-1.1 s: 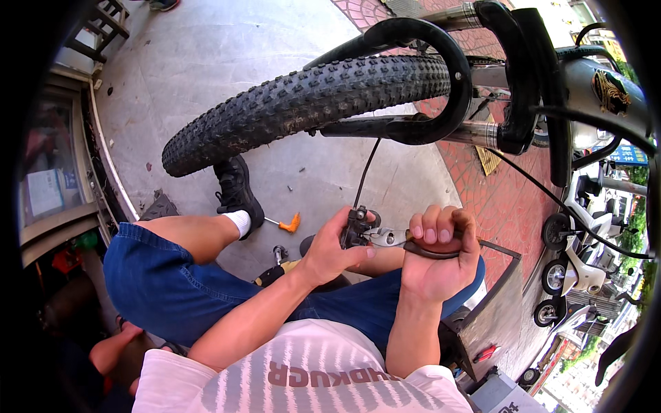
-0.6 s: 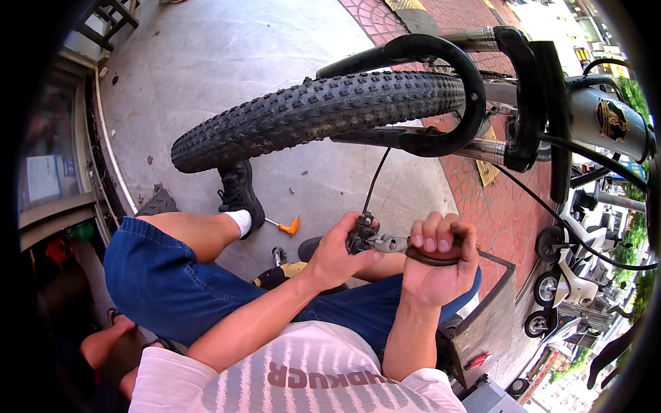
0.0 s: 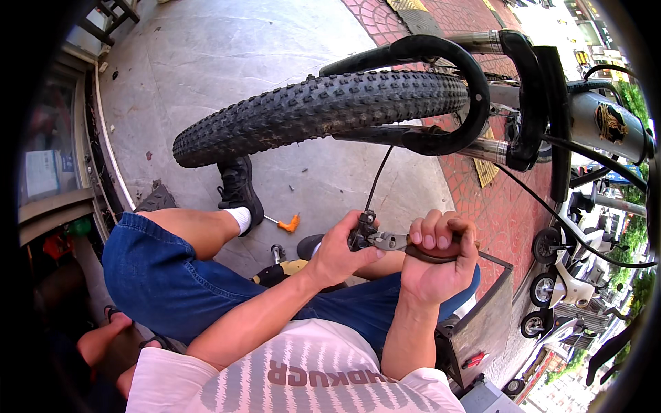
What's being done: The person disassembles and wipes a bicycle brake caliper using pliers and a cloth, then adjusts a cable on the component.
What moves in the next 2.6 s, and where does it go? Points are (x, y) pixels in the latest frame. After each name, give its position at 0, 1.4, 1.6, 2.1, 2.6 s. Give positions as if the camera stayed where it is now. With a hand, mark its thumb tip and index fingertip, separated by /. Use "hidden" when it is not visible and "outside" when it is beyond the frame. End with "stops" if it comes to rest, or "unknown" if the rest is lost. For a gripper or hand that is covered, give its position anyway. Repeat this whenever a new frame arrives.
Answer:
brown-handled pliers: (411, 246) (404, 232) (395, 232) (381, 235) (395, 229)
right hand: (474, 233)/(456, 228) (401, 242)/(372, 215) (388, 241)/(358, 223) (365, 241)/(344, 236) (385, 232)/(358, 226)

